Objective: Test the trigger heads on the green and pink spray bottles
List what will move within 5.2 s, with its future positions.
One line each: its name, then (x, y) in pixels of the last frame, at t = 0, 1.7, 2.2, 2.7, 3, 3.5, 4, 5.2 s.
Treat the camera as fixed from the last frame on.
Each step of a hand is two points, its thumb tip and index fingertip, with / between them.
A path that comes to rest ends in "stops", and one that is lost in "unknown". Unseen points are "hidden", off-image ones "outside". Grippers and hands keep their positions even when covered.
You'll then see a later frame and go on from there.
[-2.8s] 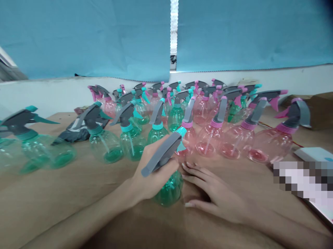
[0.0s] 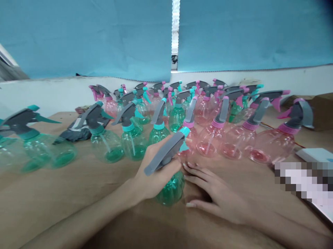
left hand: (177, 160)/(181, 159) (180, 161)/(184, 152) unknown

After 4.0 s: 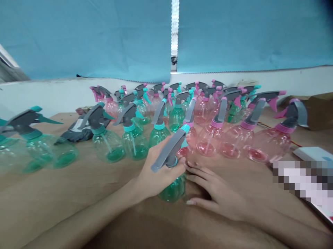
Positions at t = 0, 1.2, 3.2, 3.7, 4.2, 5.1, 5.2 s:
green spray bottle with grey trigger head: (172, 170) (171, 173) (67, 161) (70, 156) (73, 151) (75, 143) (75, 143)
green spray bottle with grey trigger head: (106, 138) (106, 138) (106, 138) (106, 145) (102, 151) (126, 222) (134, 213)
left hand: (183, 159)/(186, 145) (182, 161)/(184, 154) (70, 156)/(69, 147) unknown
right hand: (191, 205)/(182, 174) (191, 205)/(183, 175) (92, 152)/(111, 133) (95, 147)/(109, 138) (92, 156)/(105, 145) outside/(140, 199) (149, 243)/(159, 185)

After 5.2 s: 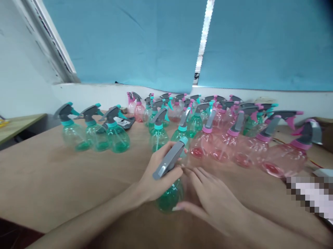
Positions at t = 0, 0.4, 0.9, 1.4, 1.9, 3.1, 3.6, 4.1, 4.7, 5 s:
green spray bottle with grey trigger head: (170, 181) (189, 167) (191, 165) (193, 164) stops
left hand: (180, 168)/(185, 155) (198, 156)/(199, 151) (200, 155)/(197, 152) (201, 155)/(203, 147) (201, 155)/(203, 148) (201, 155)/(203, 147) (199, 155)/(199, 152) (198, 154)/(197, 151) (199, 154)/(199, 148) (200, 155)/(199, 149)
right hand: (178, 205)/(182, 172) (207, 198)/(200, 169) (207, 200)/(199, 168) (207, 196)/(199, 168) unknown

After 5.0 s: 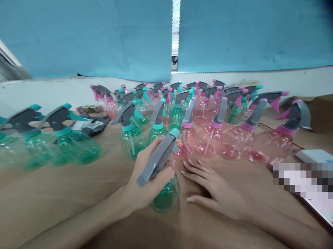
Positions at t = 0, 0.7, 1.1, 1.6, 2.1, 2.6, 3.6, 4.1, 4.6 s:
left hand: (173, 166)/(171, 158) (172, 165)/(173, 156) (172, 164)/(172, 156) (171, 166)/(170, 165) (169, 165)/(173, 157) (173, 164)/(178, 151) (173, 163)/(176, 153) (171, 165)/(170, 163) unknown

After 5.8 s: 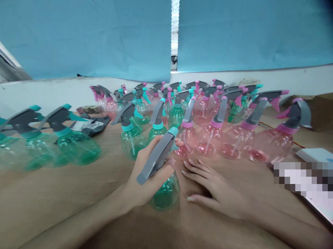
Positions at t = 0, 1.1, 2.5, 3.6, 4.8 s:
green spray bottle with grey trigger head: (163, 176) (162, 179) (158, 180) (95, 159) (103, 144)
left hand: (173, 163)/(180, 144) (172, 162)/(171, 160) (164, 164)/(169, 151) (92, 151)/(88, 147) (98, 142)/(95, 131)
right hand: (192, 201)/(182, 170) (192, 201)/(183, 171) (169, 221)/(168, 175) (119, 159)/(135, 143) (123, 152)/(135, 136)

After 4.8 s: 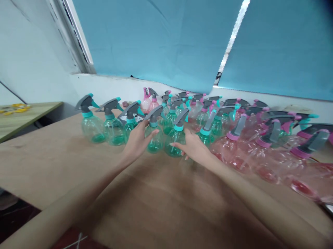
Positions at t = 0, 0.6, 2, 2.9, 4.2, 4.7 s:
green spray bottle with grey trigger head: (176, 137) (183, 172) (229, 173) hidden (227, 173) (227, 173)
left hand: (156, 130)/(153, 121) (197, 169)/(190, 143) (239, 162)/(238, 165) unknown
right hand: (171, 144)/(179, 133) (182, 189)/(185, 166) unknown

